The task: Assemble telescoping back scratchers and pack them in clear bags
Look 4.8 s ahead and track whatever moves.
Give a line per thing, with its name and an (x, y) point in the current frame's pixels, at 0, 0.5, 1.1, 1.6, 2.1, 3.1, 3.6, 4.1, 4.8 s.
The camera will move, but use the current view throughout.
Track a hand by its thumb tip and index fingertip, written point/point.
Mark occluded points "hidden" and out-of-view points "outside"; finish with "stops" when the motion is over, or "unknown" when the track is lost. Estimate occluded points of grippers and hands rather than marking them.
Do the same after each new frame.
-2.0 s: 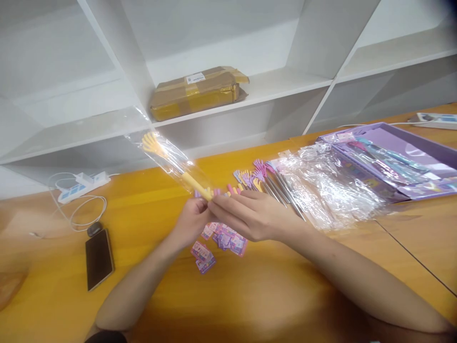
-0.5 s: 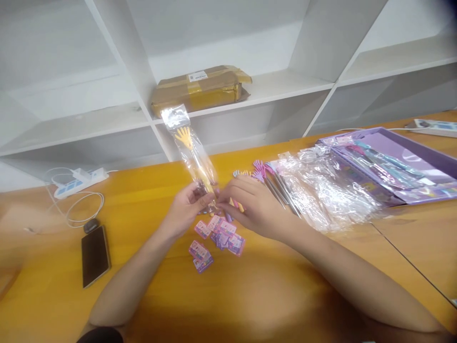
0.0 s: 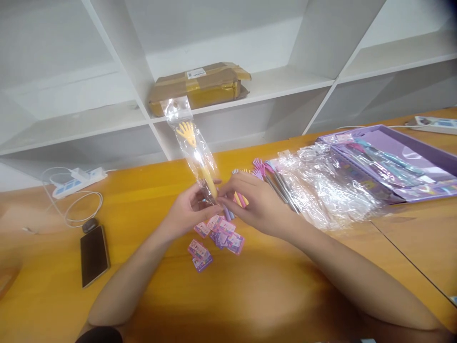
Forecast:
yellow back scratcher in clear bag: (200, 159) (200, 160) (200, 157) (210, 154) (207, 155) (205, 163) stops
left hand: (221, 208)/(219, 183) (222, 206)/(219, 184) (221, 201)/(220, 195) (217, 204)/(223, 198) (220, 207)/(225, 192) (219, 203)/(223, 201) (218, 204)/(225, 199) (215, 201)/(224, 196) (215, 209)/(221, 194)
right hand: (221, 199)/(222, 201) (222, 199)/(224, 202) (215, 200)/(225, 205) (215, 206)/(225, 213) (217, 204)/(232, 213) (224, 200)/(227, 217) (225, 202)/(230, 219) (225, 200)/(231, 213) (225, 199)/(231, 213)

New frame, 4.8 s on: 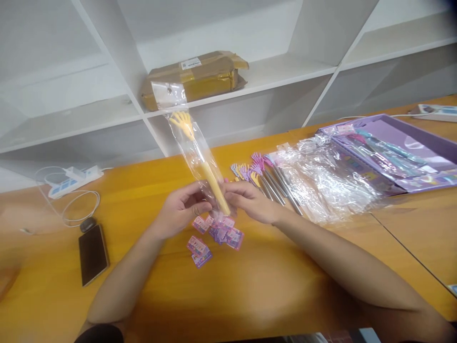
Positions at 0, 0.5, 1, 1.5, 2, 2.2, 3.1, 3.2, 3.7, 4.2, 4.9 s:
yellow back scratcher in clear bag: (201, 160) (201, 163) (202, 206) (213, 235) (216, 234) (215, 235) (215, 239) (215, 239) (215, 243) (217, 244) (219, 249)
pink label card: hidden hidden hidden hidden hidden hidden hidden hidden hidden (216, 185) (211, 200)
left hand: (212, 205)/(217, 190) (208, 201)/(211, 184) (182, 171)/(183, 165) (204, 190)/(204, 180) (204, 188)/(204, 183) (205, 187)/(203, 184) (210, 204)/(210, 192) (208, 199)/(208, 192) (201, 184)/(201, 188) (201, 184)/(203, 184) (203, 188)/(211, 183)
right hand: (221, 195)/(228, 209) (221, 201)/(228, 211) (224, 242)/(229, 247) (234, 268)/(231, 272) (234, 271)/(233, 271) (234, 271)/(235, 270) (216, 222)/(215, 213) (216, 223)/(214, 214) (223, 205)/(228, 207) (226, 185)/(230, 182) (224, 198)/(217, 200)

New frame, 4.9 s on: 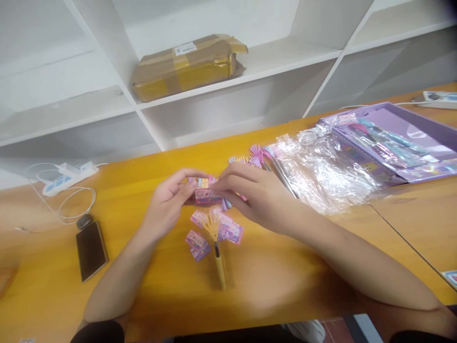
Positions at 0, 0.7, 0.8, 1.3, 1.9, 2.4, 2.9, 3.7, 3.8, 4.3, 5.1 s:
yellow back scratcher in clear bag: (216, 245) (208, 247) (203, 247) (200, 247) (204, 248) (213, 234) (210, 231) (208, 226) (209, 228) (213, 229) (217, 235)
pink label card: (207, 194) (203, 202) (202, 202) (202, 204) (210, 206) (219, 191) (210, 188) (205, 185) (207, 187) (207, 188) (209, 193)
left hand: (198, 182)/(207, 177) (196, 179)/(201, 173) (195, 179)/(200, 173) (197, 180)/(202, 175) (204, 184)/(208, 177) (224, 202)/(225, 196) (220, 199)/(223, 190) (211, 189)/(211, 191) (212, 191)/(210, 194) (208, 191)/(211, 184) (208, 199)/(211, 174)
right hand: (221, 192)/(213, 194) (220, 202)/(209, 199) (220, 202)/(209, 201) (216, 203)/(207, 196) (214, 195)/(216, 193) (229, 178)/(229, 181) (222, 193)/(215, 197) (218, 201)/(217, 200) (217, 205)/(221, 202) (214, 194)/(219, 177) (211, 199)/(221, 213)

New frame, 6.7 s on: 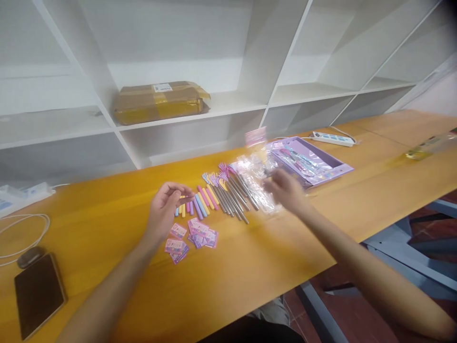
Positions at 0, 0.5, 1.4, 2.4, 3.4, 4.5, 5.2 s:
yellow back scratcher in clear bag: (266, 170) (290, 155) stops
pink label card: (256, 136) (280, 141) stops
yellow handle grip: hidden hidden hidden hidden hidden (170, 188) (191, 200)
telescoping metal rod with yellow claw: (231, 197) (231, 197) (231, 197) (236, 194) (249, 189) (254, 185) (260, 136)
left hand: (182, 190)/(183, 190) (203, 204)/(201, 209) (193, 204)/(191, 202) (182, 197)/(179, 190) (182, 227)/(184, 193) (169, 201)/(180, 181) (196, 202)/(202, 198)
right hand: (263, 179)/(268, 182) (287, 139)/(286, 138) (241, 193)/(243, 196) (238, 202)/(242, 205) (239, 199)/(242, 201) (244, 193)/(246, 197) (235, 154)/(236, 157)

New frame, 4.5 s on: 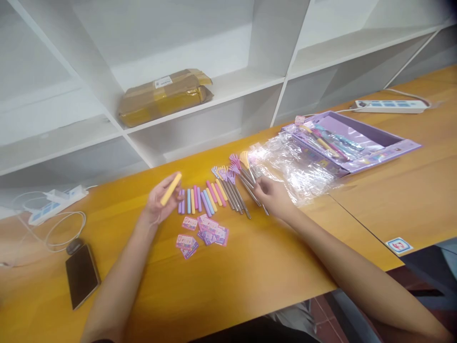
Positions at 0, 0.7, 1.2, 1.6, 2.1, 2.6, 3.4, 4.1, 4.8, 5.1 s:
yellow handle grip: (171, 189) (191, 200) (176, 203) (172, 204) (171, 203) (158, 197) (153, 205) (155, 208) stops
telescoping metal rod with yellow claw: (255, 183) (235, 133) (218, 153) (210, 157) (206, 160) (202, 164) (194, 174) (195, 178) (196, 180) (192, 181)
left hand: (167, 203)/(182, 180) (195, 202)/(204, 196) (181, 203)/(191, 192) (179, 204)/(189, 190) (176, 203)/(185, 189) (164, 198)/(171, 187) (141, 195)/(152, 198) (141, 198)/(151, 203) unknown
right hand: (254, 187)/(257, 191) (233, 147)/(235, 151) (225, 146)/(224, 162) (226, 152)/(222, 167) (223, 149)/(218, 164) (249, 130)/(249, 144) (240, 138)/(247, 157) (239, 145)/(245, 159) (237, 149)/(243, 162) (231, 157)/(237, 167)

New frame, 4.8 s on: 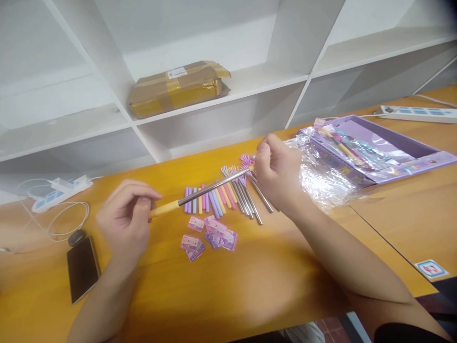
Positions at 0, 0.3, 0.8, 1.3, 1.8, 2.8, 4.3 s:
yellow handle grip: (168, 207) (169, 207) (190, 210) (183, 208) (176, 204) (96, 178) (77, 175)
telescoping metal rod with yellow claw: (226, 180) (225, 180) (216, 195) (213, 191) (202, 191) (228, 142) (226, 134)
right hand: (261, 147)/(267, 162) (252, 156)/(260, 168) (228, 174)/(235, 184) (221, 173)/(228, 182) (221, 184)/(216, 180) (322, 112)/(328, 115) (335, 104)/(331, 102)

